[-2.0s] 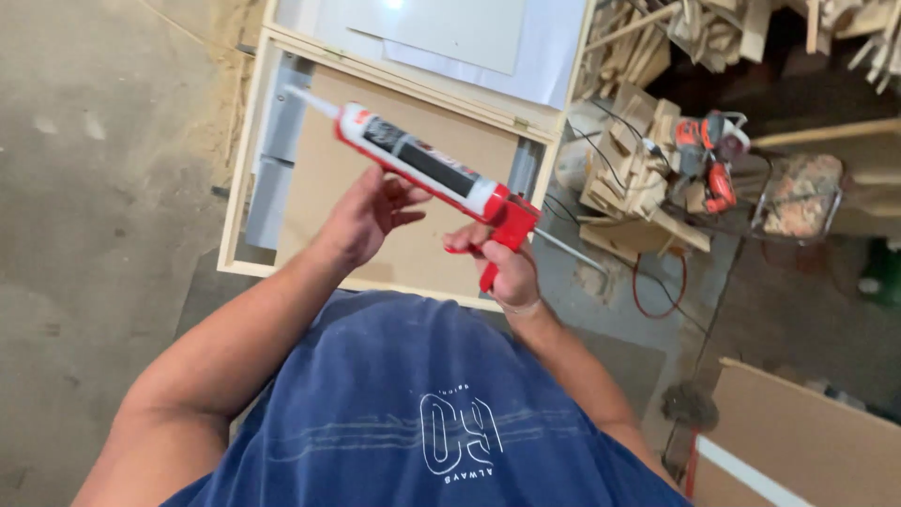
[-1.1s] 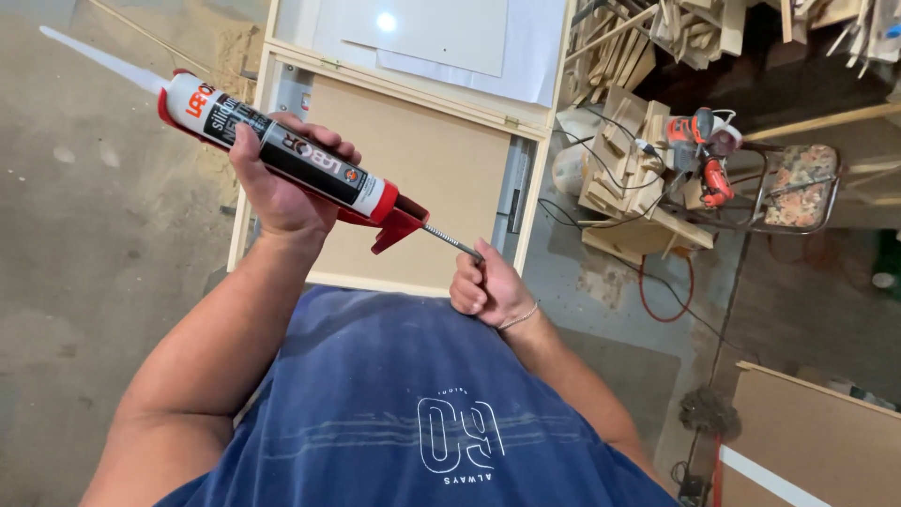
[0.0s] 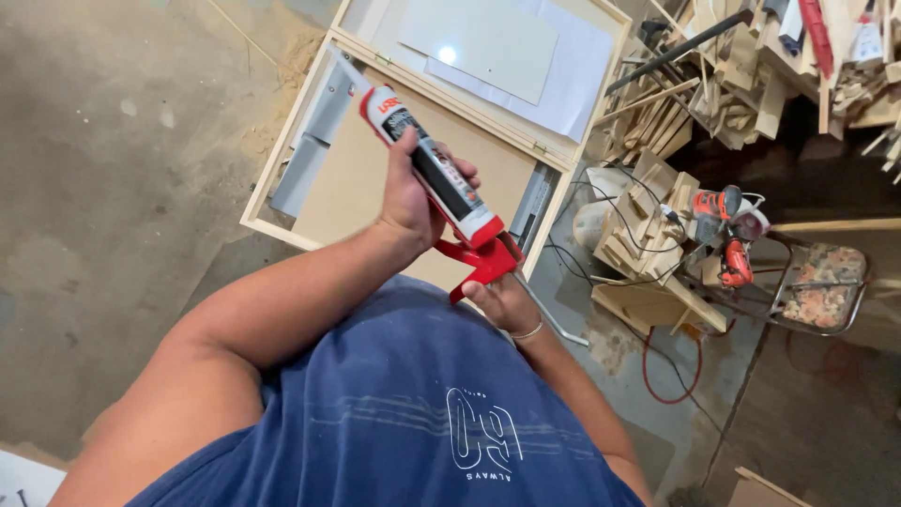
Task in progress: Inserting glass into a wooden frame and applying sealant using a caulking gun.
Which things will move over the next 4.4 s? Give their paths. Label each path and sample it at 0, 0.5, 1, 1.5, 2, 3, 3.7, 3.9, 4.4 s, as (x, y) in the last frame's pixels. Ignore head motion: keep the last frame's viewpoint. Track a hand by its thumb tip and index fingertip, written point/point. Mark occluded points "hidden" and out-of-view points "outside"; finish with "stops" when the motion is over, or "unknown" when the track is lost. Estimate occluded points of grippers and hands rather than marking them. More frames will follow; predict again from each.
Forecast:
red caulking gun with silicone tube: (450, 190) (450, 156) (418, 137) (402, 109) (397, 101) (389, 99) stops
left hand: (406, 129)/(444, 153) (427, 154)/(398, 154) (412, 126)/(413, 111) (387, 71)/(396, 79) (383, 66)/(393, 74) (383, 70)/(391, 74) (386, 72)/(393, 72) (382, 68)/(391, 69) (379, 60)/(389, 64)
right hand: (463, 279)/(467, 242) (474, 226)/(470, 222) (419, 189)/(426, 177) (421, 165)/(423, 167) (418, 156)/(421, 161) (403, 142)/(409, 151) stops

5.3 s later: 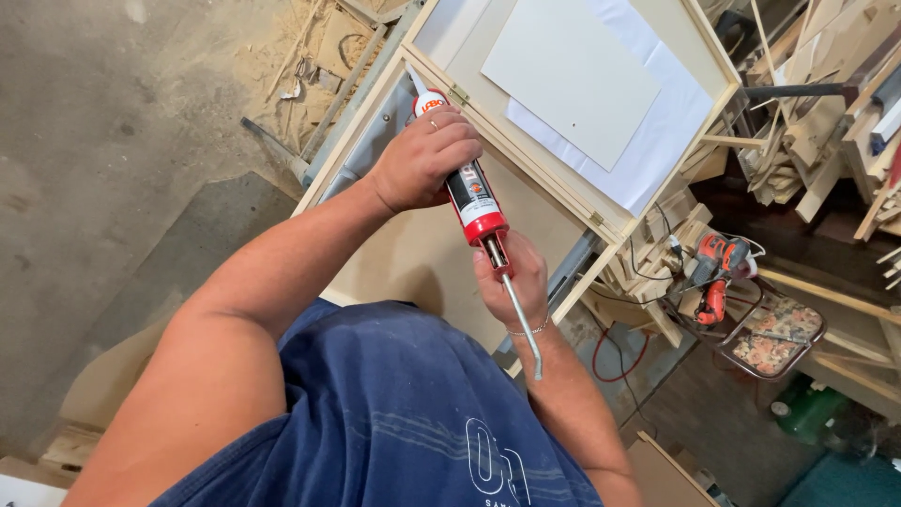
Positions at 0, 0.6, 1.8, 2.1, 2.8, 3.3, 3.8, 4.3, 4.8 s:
red caulking gun with silicone tube: (470, 189) (476, 192) (485, 202) (488, 200) (496, 209) (502, 214) (509, 221) (515, 226) (521, 232)
left hand: (473, 157)/(481, 155) (479, 160)/(485, 160) (490, 178)/(495, 170) (493, 181)/(497, 173) (503, 191)/(508, 180) (507, 196)/(513, 188) (513, 203)/(518, 194) (518, 209)/(523, 201) (526, 215)/(530, 207)
right hand: (478, 249)/(484, 258) (482, 251)/(488, 262) (493, 261)/(495, 268) (497, 263)/(499, 270) (505, 268)/(504, 275) (511, 272)/(507, 280) (516, 278)/(513, 285) (520, 282)/(519, 292) (526, 287)/(524, 298)

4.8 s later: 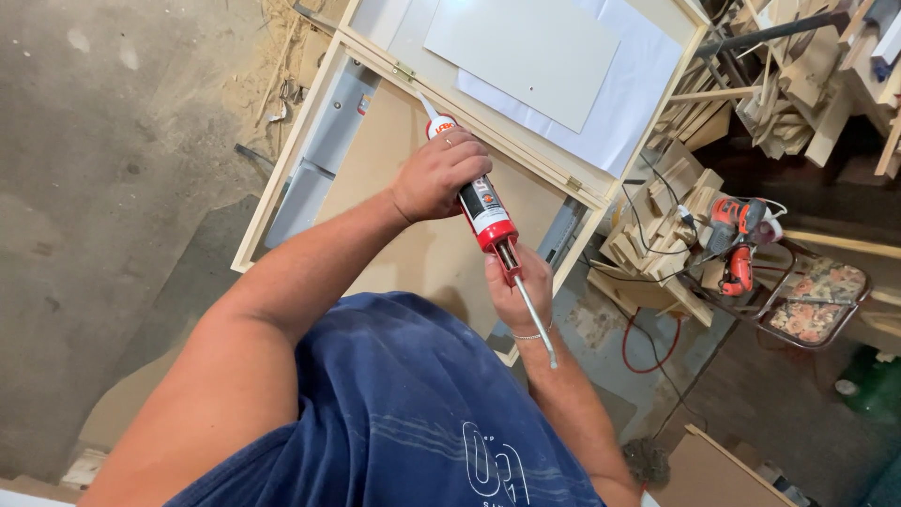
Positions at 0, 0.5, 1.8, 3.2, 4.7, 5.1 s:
red caulking gun with silicone tube: (481, 199) (490, 205) (507, 216) (521, 225) (535, 235) (539, 237)
left hand: (485, 182)/(486, 172) (492, 188)/(494, 179) (508, 198)/(512, 190) (521, 208)/(526, 200) (535, 219)/(542, 210) (538, 221)/(545, 213)
right hand: (493, 254)/(494, 268) (500, 258)/(502, 273) (518, 269)/(518, 283) (531, 278)/(530, 291) (546, 288)/(542, 296) (548, 290)/(546, 301)

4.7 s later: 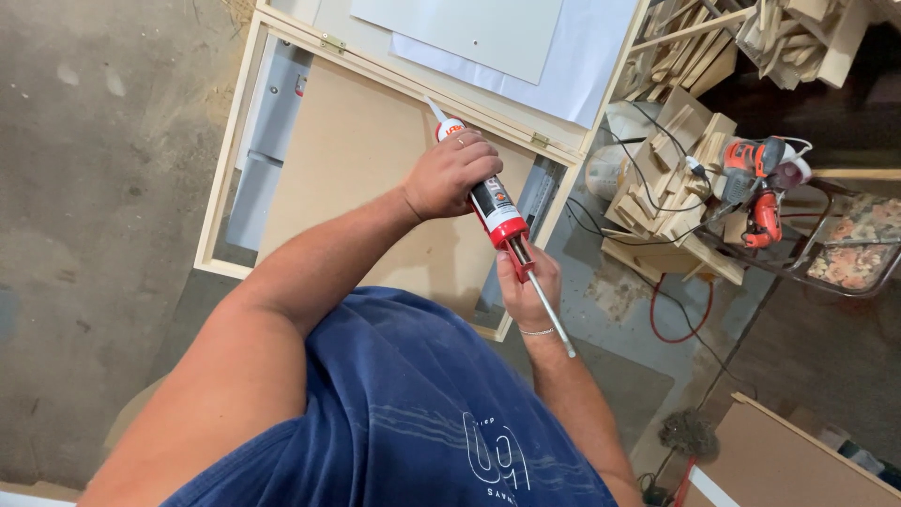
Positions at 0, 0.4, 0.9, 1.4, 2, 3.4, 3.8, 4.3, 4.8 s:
red caulking gun with silicone tube: (491, 199) (496, 200) (502, 203) (508, 207) (516, 211) (529, 218) (532, 219) (537, 221) (544, 225)
left hand: (493, 183)/(497, 172) (496, 184)/(500, 174) (503, 187)/(507, 179) (509, 191)/(512, 182) (518, 196)/(521, 188) (530, 203)/(536, 194) (534, 205)/(539, 196) (539, 209)/(544, 200) (545, 212)/(549, 203)
right hand: (506, 253)/(505, 263) (510, 255)/(511, 267) (515, 259)/(515, 271) (520, 262)/(518, 270) (528, 267)/(527, 279) (541, 274)/(537, 281) (544, 275)/(540, 281) (548, 278)/(545, 284) (553, 280)/(546, 285)

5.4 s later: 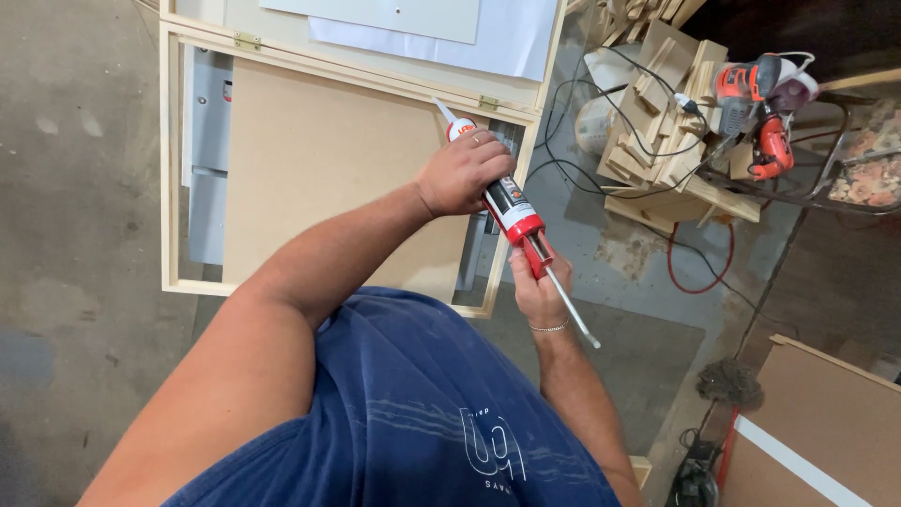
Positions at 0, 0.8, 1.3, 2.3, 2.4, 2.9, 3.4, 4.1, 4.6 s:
red caulking gun with silicone tube: (504, 196) (516, 199) (521, 202) (535, 204) (535, 205) (541, 205) (546, 208) (554, 210) (560, 212)
left hand: (506, 183)/(507, 172) (515, 187)/(517, 177) (520, 191)/(524, 180) (531, 196)/(534, 183) (532, 198)/(535, 183) (536, 199)/(542, 185) (541, 200)/(547, 186) (547, 203)/(557, 190) (552, 204)/(560, 191)
right hand: (523, 251)/(518, 260) (532, 253)/(525, 263) (536, 255)/(530, 265) (545, 259)/(538, 271) (547, 259)/(539, 271) (552, 259)/(544, 271) (557, 261)/(549, 276) (564, 262)/(557, 283) (569, 262)/(560, 283)

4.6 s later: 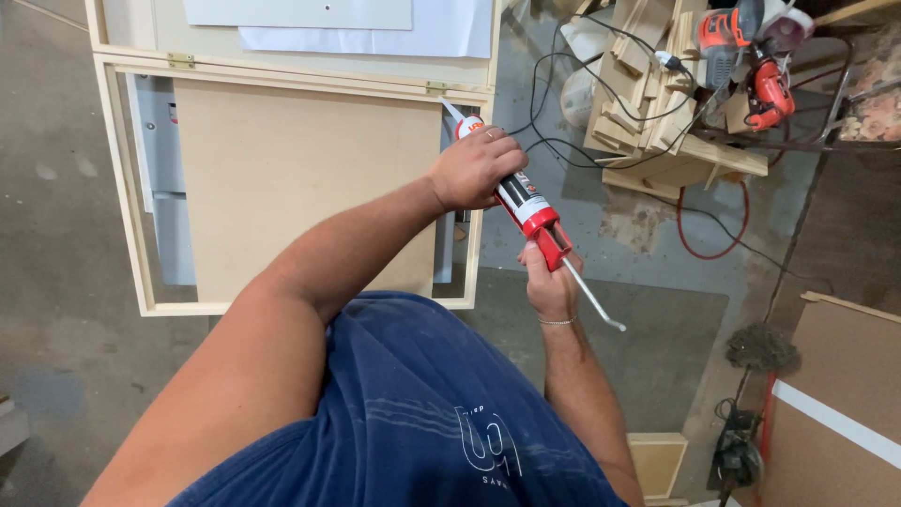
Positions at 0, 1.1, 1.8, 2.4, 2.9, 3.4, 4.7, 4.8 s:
red caulking gun with silicone tube: (520, 192) (525, 192) (532, 193) (538, 194) (541, 196) (545, 199) (485, 207) (478, 209)
left hand: (514, 185)/(517, 170) (522, 188)/(524, 172) (527, 189)/(531, 172) (532, 191)/(538, 174) (536, 192)/(543, 175) (538, 193)/(548, 176) (491, 200)/(505, 183) (489, 202)/(501, 185)
right hand: (534, 242)/(528, 264) (539, 243)/(532, 265) (544, 246)/(536, 266) (549, 246)/(539, 267) (552, 247)/(543, 269) (553, 249)/(544, 272) (461, 264)/(465, 270) (445, 266)/(450, 270)

